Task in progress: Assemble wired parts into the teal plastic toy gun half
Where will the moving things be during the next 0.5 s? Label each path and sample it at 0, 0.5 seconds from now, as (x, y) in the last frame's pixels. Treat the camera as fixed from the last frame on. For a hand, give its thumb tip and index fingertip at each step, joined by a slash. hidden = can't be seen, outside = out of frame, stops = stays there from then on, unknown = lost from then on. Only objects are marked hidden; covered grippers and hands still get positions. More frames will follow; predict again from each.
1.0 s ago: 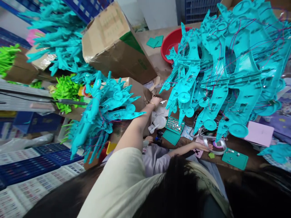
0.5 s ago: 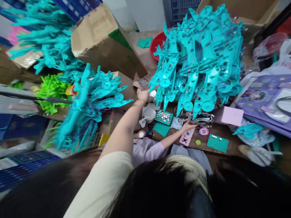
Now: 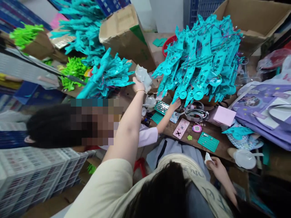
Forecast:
bunch of white paper sheets: (143, 77) (147, 93)
small crumpled white tissue: (209, 160) (195, 150)
left hand: (141, 81)/(139, 79) (141, 97)/(140, 94)
right hand: (208, 159)/(209, 157) (196, 152)/(197, 148)

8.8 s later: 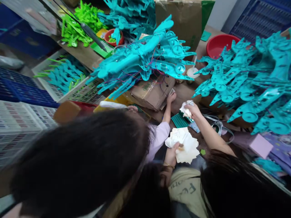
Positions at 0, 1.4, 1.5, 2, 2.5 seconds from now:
bunch of white paper sheets: (183, 145) (185, 179) (186, 180) (181, 175) (175, 180)
cream printed paper booklet: hidden (201, 119) (201, 119) (208, 119) (180, 156)
left hand: (178, 141)/(177, 138) (188, 184)/(185, 167) (189, 185)/(185, 167) (176, 182)/(175, 169) (172, 176)/(171, 170)
right hand: (183, 106)/(184, 105) (181, 170)/(191, 153) (182, 170)/(191, 153) (227, 153)/(232, 136) (204, 191)/(197, 182)

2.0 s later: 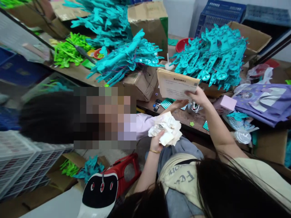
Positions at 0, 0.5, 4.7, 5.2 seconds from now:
bunch of white paper sheets: (168, 128) (164, 133) hidden hidden
cream printed paper booklet: (177, 85) (165, 117) (167, 160) (164, 163)
left hand: (164, 131)/(164, 128) (161, 129)/(160, 127) (160, 164)/(161, 165) (158, 172)/(158, 171)
right hand: (187, 93)/(189, 84) (180, 123)/(176, 122) unknown

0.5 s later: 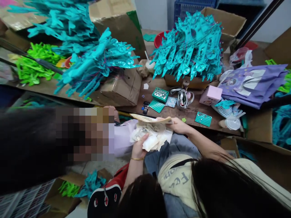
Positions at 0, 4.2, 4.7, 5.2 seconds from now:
cream printed paper booklet: (152, 120) (164, 162) (162, 165) (151, 193)
left hand: (149, 135)/(148, 132) (156, 168)/(158, 168) (156, 176)/(157, 174) outside/(144, 217)

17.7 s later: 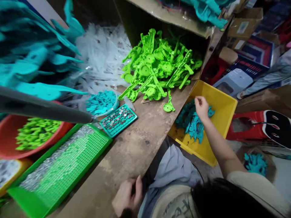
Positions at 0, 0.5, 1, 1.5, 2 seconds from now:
teal wired toy gun half: hidden hidden (196, 116) (200, 120) (118, 193)
right hand: (195, 99)/(194, 99) (186, 123)/(189, 121) (187, 123)/(189, 122) (184, 165)/(183, 157) (136, 149)/(134, 145)

